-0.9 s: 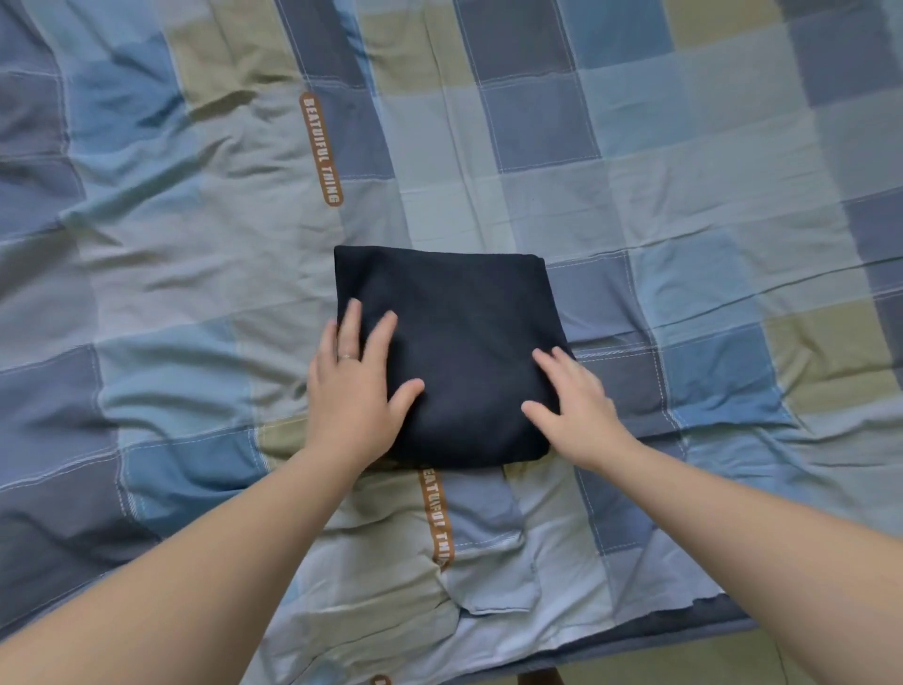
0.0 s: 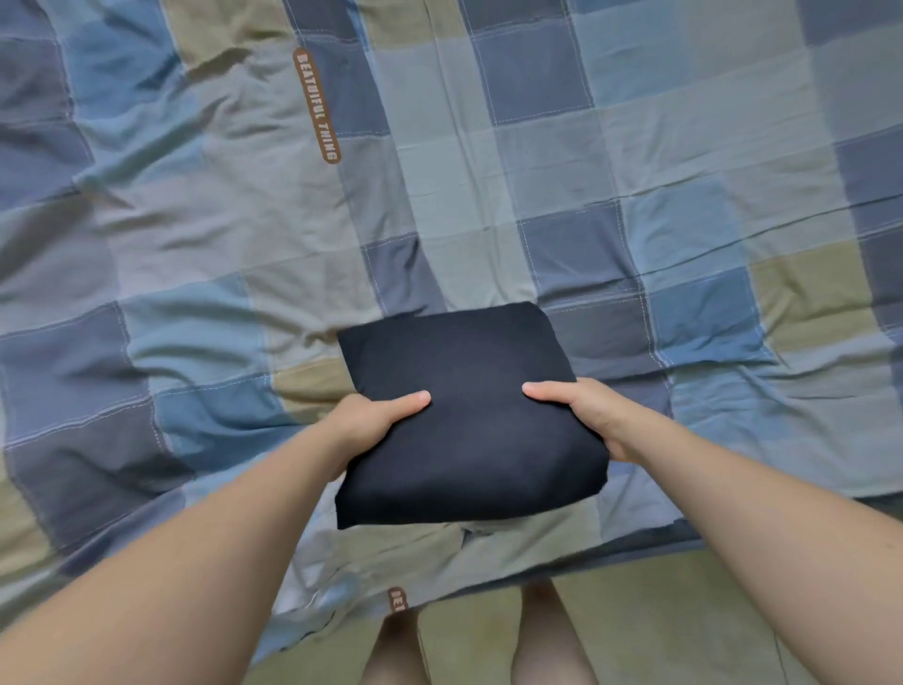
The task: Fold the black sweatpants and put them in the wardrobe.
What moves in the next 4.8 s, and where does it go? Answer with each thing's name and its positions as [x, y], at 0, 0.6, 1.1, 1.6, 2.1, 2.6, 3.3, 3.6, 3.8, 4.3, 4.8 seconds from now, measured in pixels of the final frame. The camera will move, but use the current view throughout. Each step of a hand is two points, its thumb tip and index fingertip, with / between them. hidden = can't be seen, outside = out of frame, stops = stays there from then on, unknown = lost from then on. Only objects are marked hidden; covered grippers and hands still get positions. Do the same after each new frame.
folded black sweatpants: [473, 418] outside hidden hidden hidden hidden hidden hidden hidden hidden outside
left hand: [432, 398]/[406, 405] outside unknown
right hand: [523, 393]/[521, 397] outside unknown

